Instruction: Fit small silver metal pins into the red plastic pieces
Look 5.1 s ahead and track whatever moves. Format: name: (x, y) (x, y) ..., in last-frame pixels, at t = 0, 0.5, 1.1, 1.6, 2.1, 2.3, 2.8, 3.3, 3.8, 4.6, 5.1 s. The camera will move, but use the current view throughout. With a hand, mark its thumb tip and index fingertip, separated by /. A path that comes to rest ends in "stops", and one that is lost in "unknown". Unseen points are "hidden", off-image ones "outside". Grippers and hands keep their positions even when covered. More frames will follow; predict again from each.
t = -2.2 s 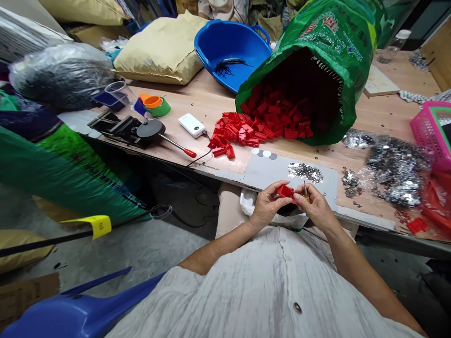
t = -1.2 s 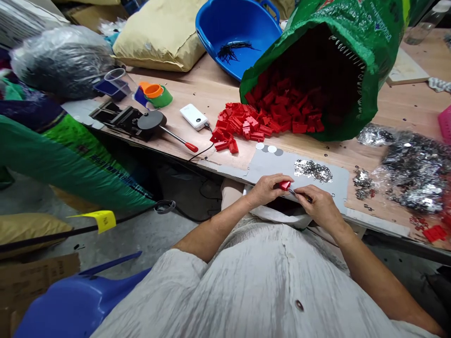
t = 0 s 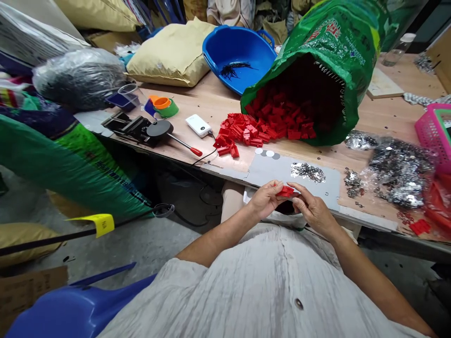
red plastic piece: (285, 192) (286, 194) (272, 204) hidden hidden hidden hidden hidden hidden hidden hidden
red plastic piece: (234, 151) (234, 151) (234, 151) (230, 148) (244, 154) (267, 163) (293, 188) (299, 197) stops
small yellow-handled screwdriver: (300, 196) hidden hidden hidden (340, 205) (377, 210) (366, 204) (334, 196) (319, 199) (315, 200) (318, 193)
left hand: (284, 184)/(281, 190) (283, 185)/(287, 190) (281, 209)/(279, 206) (240, 162)/(240, 153) (246, 160)/(242, 162) (265, 169)/(262, 167) (294, 196)/(290, 177) (297, 201)/(305, 186) (297, 201)/(306, 187) (298, 203)/(306, 192) (300, 203)/(308, 194)
right hand: (295, 200)/(288, 186) (295, 198)/(288, 189) (303, 200)/(295, 196) (305, 202)/(297, 198) (334, 202)/(329, 199) (364, 206)/(363, 204) (358, 202)/(357, 199) (320, 196)/(317, 195) (310, 197)/(305, 195) (307, 200)/(300, 198) (306, 196)/(309, 197)

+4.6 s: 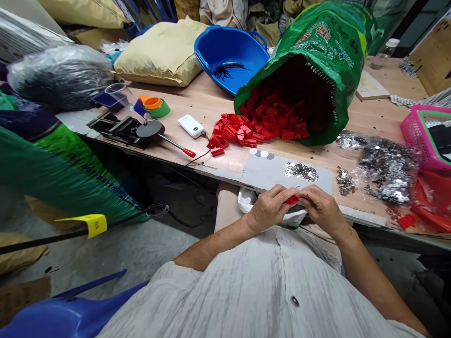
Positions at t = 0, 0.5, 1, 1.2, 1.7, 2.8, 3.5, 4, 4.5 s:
red plastic piece: (291, 200) (292, 198) (291, 201) (288, 201) (284, 201) (262, 180) (269, 181) stops
small yellow-handled screwdriver: (308, 199) (311, 191) (308, 195) (308, 195) (302, 195) (295, 162) (290, 179) (292, 184) (293, 190)
left hand: (291, 202)/(299, 191) (293, 202)/(301, 193) (293, 203)/(298, 195) (292, 204)/(294, 196) (289, 209)/(288, 198) (268, 186)/(264, 173) (273, 184)/(272, 170) (276, 185)/(275, 170) (278, 191)/(279, 180)
right hand: (301, 199)/(294, 197) (299, 195)/(302, 196) (297, 198)/(303, 199) (297, 198)/(298, 197) (293, 201)/(291, 197) (291, 166)/(289, 165) (281, 182)/(281, 186) (284, 188)/(282, 185) (288, 191)/(282, 186)

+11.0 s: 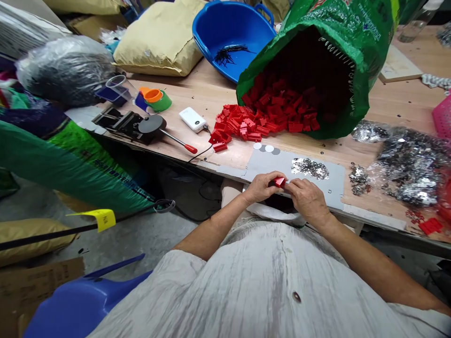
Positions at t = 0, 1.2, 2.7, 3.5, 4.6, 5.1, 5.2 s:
left hand: (281, 189)/(286, 181) (282, 189)/(286, 181) (283, 190)/(287, 181) (283, 190)/(283, 177) (280, 187)/(282, 173) (281, 189)/(283, 177) (281, 189)/(283, 177)

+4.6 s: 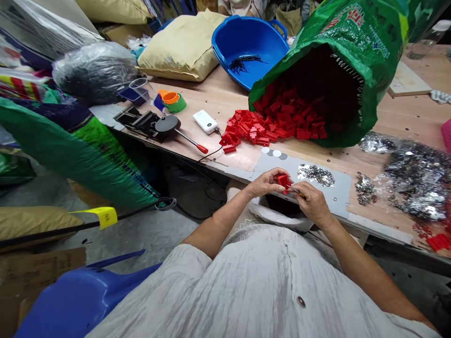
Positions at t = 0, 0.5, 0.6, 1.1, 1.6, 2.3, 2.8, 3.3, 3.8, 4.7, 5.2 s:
red plastic piece: (284, 182) (284, 183) (284, 183) (287, 186) (286, 187) (286, 187) (286, 187) (285, 187) (286, 187) (284, 189) (289, 195)
small yellow-handled screwdriver: (297, 191) (299, 190) (300, 190) (304, 198) (299, 196) (298, 196) (297, 196) (294, 195) (299, 197) (306, 194) (304, 199)
left hand: (286, 190)/(288, 177) (287, 193)/(290, 181) (288, 193)/(289, 181) (290, 196)/(294, 186) (289, 196)/(293, 187) (289, 196)/(293, 187) (289, 196)/(293, 187) (289, 195)/(293, 188) (289, 195)/(293, 187) (292, 196)/(290, 184) (287, 185)/(287, 190)
right hand: (296, 192)/(287, 190) (296, 191)/(291, 188) (294, 191)/(292, 189) (303, 200)/(296, 194) (300, 199)/(293, 193) (299, 198)/(293, 194) (300, 198)/(293, 195) (296, 196)/(291, 194) (299, 197)/(294, 195) (304, 198)/(298, 191) (299, 201)/(292, 189)

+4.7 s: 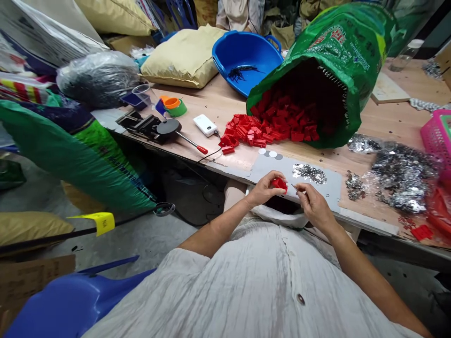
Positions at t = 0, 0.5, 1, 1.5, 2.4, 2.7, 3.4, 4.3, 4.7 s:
red plastic piece: (279, 185) (284, 190) (283, 201) (275, 204) hidden hidden hidden hidden hidden
red plastic piece: (228, 150) (228, 150) (228, 150) (228, 150) (229, 150) (232, 154) (278, 182) (290, 191) (289, 191)
small yellow-handled screwdriver: (300, 190) (298, 194) (332, 193) (360, 192) hidden hidden (332, 191) (307, 192) (314, 191)
left hand: (287, 192)/(285, 181) (282, 181)/(282, 185) (285, 195)/(279, 198) (283, 208)/(278, 197) (231, 156)/(226, 145) (235, 158)/(232, 153) (280, 182)/(278, 173) (294, 195)/(295, 187) (295, 197)/(292, 187)
right hand: (298, 193)/(293, 188) (293, 195)/(287, 185) (304, 195)/(295, 190) (356, 191)/(353, 189) unknown

